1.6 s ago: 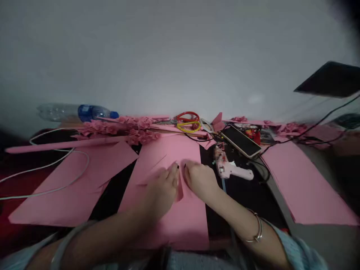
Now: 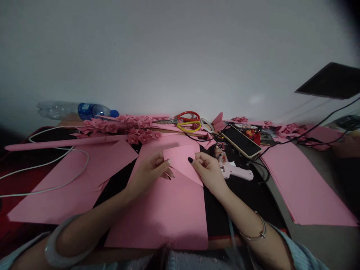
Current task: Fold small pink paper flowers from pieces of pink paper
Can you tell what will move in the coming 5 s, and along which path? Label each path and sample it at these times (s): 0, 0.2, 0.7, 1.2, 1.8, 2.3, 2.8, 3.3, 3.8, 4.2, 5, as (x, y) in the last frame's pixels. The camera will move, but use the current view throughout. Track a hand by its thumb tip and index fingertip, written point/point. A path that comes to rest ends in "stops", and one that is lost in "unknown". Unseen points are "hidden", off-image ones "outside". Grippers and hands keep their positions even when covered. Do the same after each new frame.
pink paper square: (183, 163) (181, 163) (179, 180) (183, 170) (179, 175) (175, 173) (173, 173) (173, 173) (173, 172) stops
left hand: (174, 161)/(167, 165) (175, 162)/(173, 162) (177, 165)/(174, 150) (160, 148)/(173, 182) (174, 168)/(179, 162) (171, 169)/(176, 167) (166, 172)/(175, 166) (166, 174)/(176, 167) (165, 174)/(176, 166) (175, 171)/(177, 161) (171, 170)/(176, 158)
right hand: (188, 158)/(194, 166) (186, 160)/(193, 167) (184, 171)/(182, 168) (186, 167)/(190, 170) (185, 168)/(191, 172) (189, 165)/(187, 169) (185, 161)/(187, 162) (185, 162)/(184, 161) (187, 161)/(187, 165) stops

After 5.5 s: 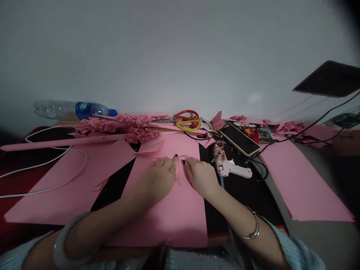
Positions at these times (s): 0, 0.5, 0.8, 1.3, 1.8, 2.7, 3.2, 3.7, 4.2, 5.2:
pink paper square: (170, 170) (170, 170) (170, 169) (171, 169) (170, 167) (169, 166) (175, 169) (182, 168) (179, 183) (183, 170)
pink paper square: (150, 147) (150, 147) (150, 147) (150, 147) (150, 147) (150, 147) (150, 147) (162, 158) (158, 147) (171, 167)
narrow pink paper strip: hidden (186, 170) (187, 171) (188, 170) (201, 152) (207, 138) (210, 143) stops
left hand: (170, 170)/(176, 158) (174, 171)/(177, 157) (175, 171)/(176, 157) (175, 172)/(176, 158) (174, 171)/(176, 158) (173, 169)/(175, 153) (169, 173)/(181, 163) (160, 154)/(165, 146) (156, 149)/(162, 144) (169, 156)/(160, 167)
right hand: (188, 163)/(188, 165) (188, 168)/(188, 171) (189, 168)/(190, 171) (192, 169)/(192, 171) (206, 150)/(210, 161) (203, 145)/(197, 145) (177, 178)/(172, 165) (183, 164)/(177, 161) (179, 179)/(170, 171) (188, 162)/(194, 162)

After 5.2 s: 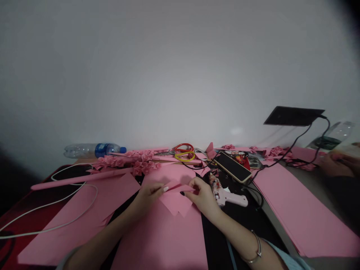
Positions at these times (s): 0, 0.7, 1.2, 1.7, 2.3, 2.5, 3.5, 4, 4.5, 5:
pink paper square: (181, 200) (176, 204) (174, 197) (173, 195) (177, 199) (180, 204) (178, 198) (177, 202) (177, 197) (181, 187)
pink paper square: (170, 198) (175, 202) (173, 196) (172, 194) (176, 198) (179, 204) (178, 198) (177, 202) (177, 198) (180, 187)
left hand: (168, 186)/(160, 198) (176, 197)/(178, 202) unknown
right hand: (186, 191)/(190, 191) (181, 195)/(179, 188) (183, 190)/(183, 187) (178, 196)/(178, 192) (180, 190)/(178, 189) (183, 184)/(193, 195) (192, 183)/(199, 194) (181, 190)/(191, 198) (183, 187)/(192, 196) (187, 181)/(194, 190)

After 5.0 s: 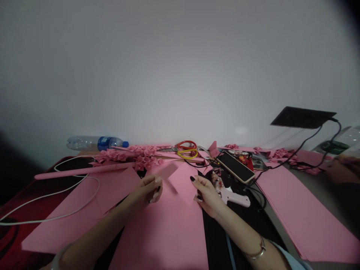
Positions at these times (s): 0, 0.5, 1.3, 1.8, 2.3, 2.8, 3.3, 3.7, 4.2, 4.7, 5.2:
pink paper square: (183, 184) (181, 188) (181, 187) (176, 193) (176, 191) (177, 193) (175, 193) (176, 193) (179, 184) (172, 190) (173, 190)
pink paper square: (182, 184) (180, 188) (179, 187) (173, 192) (173, 191) (172, 193) (171, 192) (171, 189) (162, 168) stops
left hand: (162, 179)/(155, 191) (170, 184)/(165, 195) (167, 182)/(165, 192) (175, 195)/(166, 204) (176, 190)/(169, 200) (174, 191)/(176, 201) (174, 193)/(177, 201) (177, 197)/(178, 200) (160, 174)/(156, 174) (166, 178)/(170, 189) (172, 189)/(175, 181)
right hand: (190, 179)/(197, 188) (187, 182)/(195, 190) (188, 181)/(195, 189) (177, 198)/(177, 187) (181, 194)/(171, 186) (183, 190)/(172, 189) (180, 198)/(172, 189) (183, 194)/(172, 187) (190, 188)/(178, 181) (186, 197)/(172, 191) (183, 195)/(182, 173)

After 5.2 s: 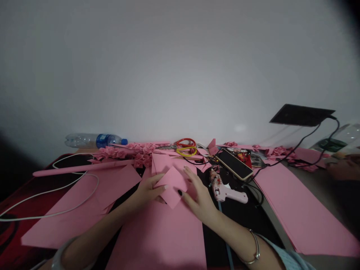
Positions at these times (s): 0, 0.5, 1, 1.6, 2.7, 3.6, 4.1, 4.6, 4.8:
pink paper square: (172, 187) (175, 181) (174, 186) (172, 185) (170, 186) (178, 210) (180, 201) (178, 196) (178, 196)
left hand: (171, 185)/(174, 178) (173, 188)/(175, 188) (173, 187)/(176, 190) (167, 172)/(174, 173) (173, 179)/(175, 174) (180, 204)/(184, 186) (176, 200)/(182, 185) (174, 191)/(168, 189) (172, 191)/(166, 195)
right hand: (181, 191)/(180, 169) (185, 179)/(182, 182) (189, 184)/(179, 171) (185, 192)/(171, 182) (183, 195)/(168, 187) (179, 193)/(183, 194) (182, 185)/(192, 194) (185, 181)/(192, 192) (184, 182)/(191, 192)

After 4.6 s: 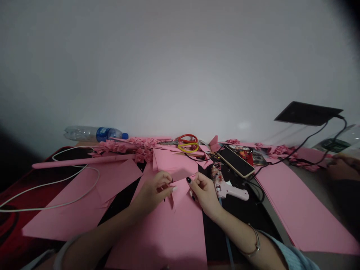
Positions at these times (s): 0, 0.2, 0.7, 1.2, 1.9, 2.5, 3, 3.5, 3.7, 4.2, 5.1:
left hand: (176, 187)/(170, 185) (174, 187)/(168, 190) (174, 188)/(166, 191) (174, 185)/(171, 182) (172, 184)/(177, 176) (174, 185)/(179, 181) (175, 186)/(181, 183) (175, 183)/(179, 179) (175, 184)/(179, 178) (173, 185)/(169, 184) (171, 187)/(166, 192)
right hand: (187, 177)/(194, 188) (187, 178)/(193, 188) (186, 179)/(193, 189) (186, 179)/(193, 189) (188, 176)/(194, 186) (187, 177)/(191, 185) (186, 177)/(187, 183) (188, 175)/(191, 183) (188, 175)/(191, 183) (188, 176)/(190, 185) (186, 178)/(189, 187)

